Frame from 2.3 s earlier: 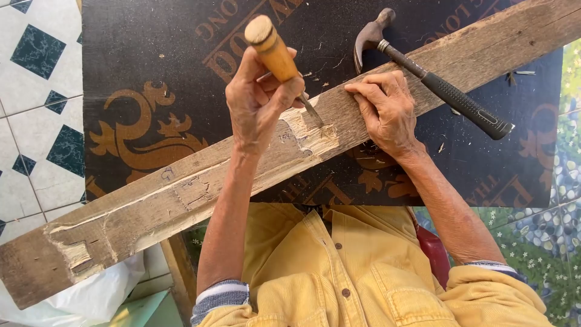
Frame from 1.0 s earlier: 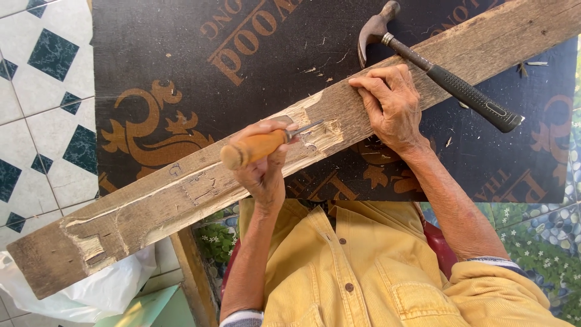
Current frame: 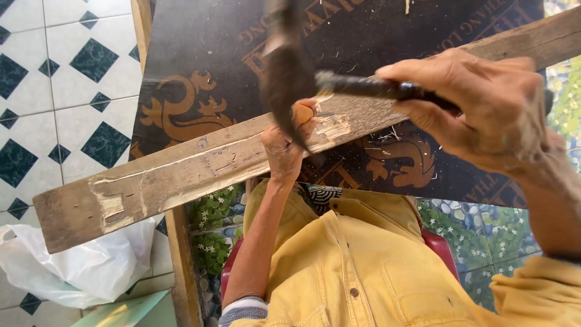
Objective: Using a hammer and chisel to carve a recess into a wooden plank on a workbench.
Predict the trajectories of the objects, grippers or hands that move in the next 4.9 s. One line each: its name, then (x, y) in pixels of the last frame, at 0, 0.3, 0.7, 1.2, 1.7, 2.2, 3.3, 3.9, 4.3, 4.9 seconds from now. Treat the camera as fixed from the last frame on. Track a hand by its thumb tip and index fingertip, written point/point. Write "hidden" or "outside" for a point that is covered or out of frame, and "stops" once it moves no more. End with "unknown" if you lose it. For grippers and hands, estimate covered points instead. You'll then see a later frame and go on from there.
wooden-handled chisel: (304, 112) (305, 117) (297, 120) (295, 124) (294, 123) (287, 126) (290, 121) (288, 123) (289, 113) (287, 97)
black-handled claw hammer: (381, 88) (381, 102) (368, 98) (351, 110) (356, 102) (350, 105) (354, 99) (375, 101) (435, 108) (433, 111)
left hand: (316, 123)/(311, 127) (316, 128)/(312, 118) (312, 129)/(305, 112) (310, 132)/(307, 119) (302, 131)/(296, 110) (299, 132)/(298, 121) (299, 130)/(299, 132) (296, 130)/(300, 123) (299, 113)/(300, 101) (290, 96)/(292, 90)
right hand: (406, 108)/(392, 73) (396, 109)/(372, 84) (364, 106)/(347, 79) (351, 121)/(325, 94) (378, 93)/(319, 89) (348, 123)/(312, 88) (345, 95)/(340, 101) (379, 117)/(376, 97) (433, 118)/(438, 109) (430, 116)/(437, 100)

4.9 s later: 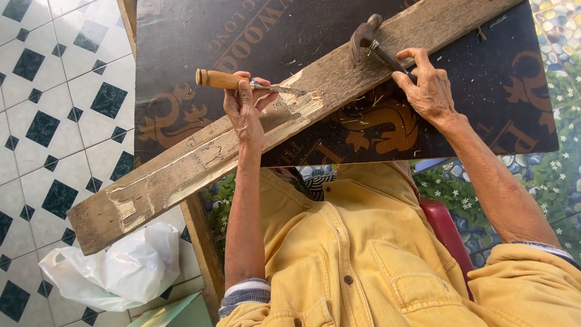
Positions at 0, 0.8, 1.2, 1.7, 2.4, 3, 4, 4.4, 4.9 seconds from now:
wooden-handled chisel: (245, 84) (255, 72) (252, 63) (267, 76) (278, 92) (297, 68) (306, 67) (295, 53) (253, 53)
black-handled claw hammer: (401, 70) (403, 73) (401, 72) (402, 73) (399, 72) (517, 3) (417, 32) (404, 57) (450, 120)
left hand: (245, 82)/(250, 76) (244, 58)/(244, 67) (252, 61)/(238, 44) (274, 77)/(261, 59) (290, 95)/(279, 83) (306, 81)/(299, 62) (315, 80)/(309, 63) (306, 65)/(299, 55) (245, 49)/(251, 44)
right hand: (396, 75)/(400, 58) (392, 79)/(399, 61) (390, 78)/(398, 60) (391, 77)/(399, 60) (392, 76)/(400, 60) (508, 3)/outside (419, 38)/(405, 19) (402, 68)/(396, 57) (444, 119)/(443, 110)

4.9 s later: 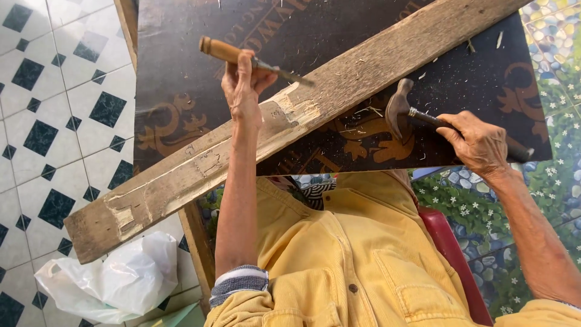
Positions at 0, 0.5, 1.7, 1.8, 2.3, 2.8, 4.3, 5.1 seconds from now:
wooden-handled chisel: (252, 62) (244, 89) (256, 97) (254, 100) (261, 120) (254, 146) (218, 164) (204, 121)
black-handled claw hammer: (447, 126) (464, 129) stops
long wooden plank: (302, 106) (304, 104) (305, 104) (304, 104) (310, 119) (307, 132) (302, 116) (300, 113)
left hand: (244, 59)/(250, 53) (244, 93)/(237, 90) (258, 107)/(253, 99) (260, 108)/(254, 98) (270, 126)/(262, 121) (255, 149)/(265, 138) (222, 161)/(214, 168) (213, 118)/(207, 116)
right hand: (441, 126)/(439, 117) (380, 87)/(377, 73) (324, 180)/(331, 169) (327, 177)/(330, 162) (330, 188)/(332, 177) (346, 234)/(332, 227) (306, 202)/(295, 184) (288, 139)/(279, 126)

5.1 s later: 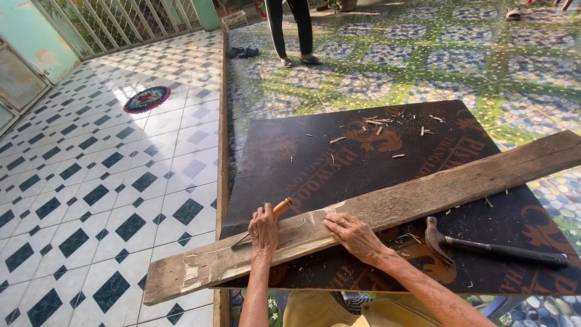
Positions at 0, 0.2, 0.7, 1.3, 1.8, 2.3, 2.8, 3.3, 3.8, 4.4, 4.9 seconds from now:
right hand: (331, 234)/(325, 224) (331, 235)/(326, 225) (347, 212)/(341, 209) (345, 218)/(339, 216) (336, 220)/(339, 216) (338, 216)/(342, 213) (344, 203)/(339, 195) (353, 212)/(355, 212) (349, 212)/(355, 210) (392, 174)/(393, 177) (354, 209)/(354, 209)

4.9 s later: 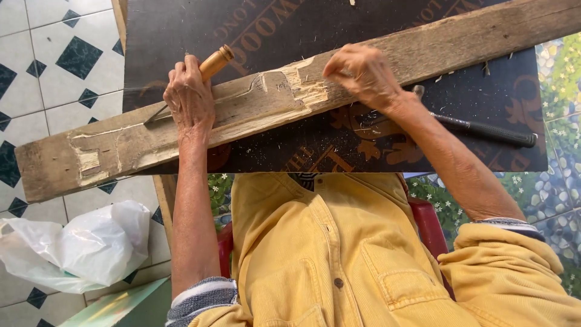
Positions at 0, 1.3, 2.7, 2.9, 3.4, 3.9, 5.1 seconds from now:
wooden-handled chisel: (195, 79) (194, 79) (194, 79) (194, 80) (196, 80) (187, 53) (296, 25)
left hand: (199, 73)/(197, 70) (200, 74)/(196, 70) (199, 73)/(196, 69) (200, 73)/(196, 70) (203, 76)/(197, 68) (217, 45)/(201, 36) (301, 17)/outside
right hand: (329, 75)/(328, 74) (340, 42)/(336, 49) (310, 74)/(317, 75) (340, 35)/(342, 40) (310, 71)/(315, 74) (363, 131)/(362, 134) (352, 136)/(354, 135)

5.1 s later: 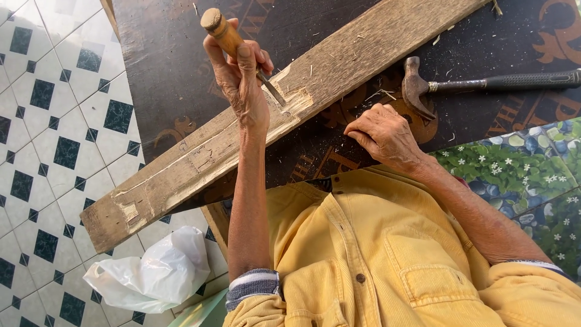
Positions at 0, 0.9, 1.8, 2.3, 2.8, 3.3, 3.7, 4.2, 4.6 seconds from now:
wooden-handled chisel: (241, 56) (242, 58) (237, 64) (235, 67) (234, 74) (230, 74) (234, 79) stops
left hand: (243, 48)/(236, 28) (249, 52)/(232, 38) (254, 65)/(226, 48) (250, 67)/(225, 52) (247, 73)/(222, 56) (243, 73)/(215, 59) (250, 79)/(222, 65) (253, 83)/(224, 68) (247, 81)/(220, 68)

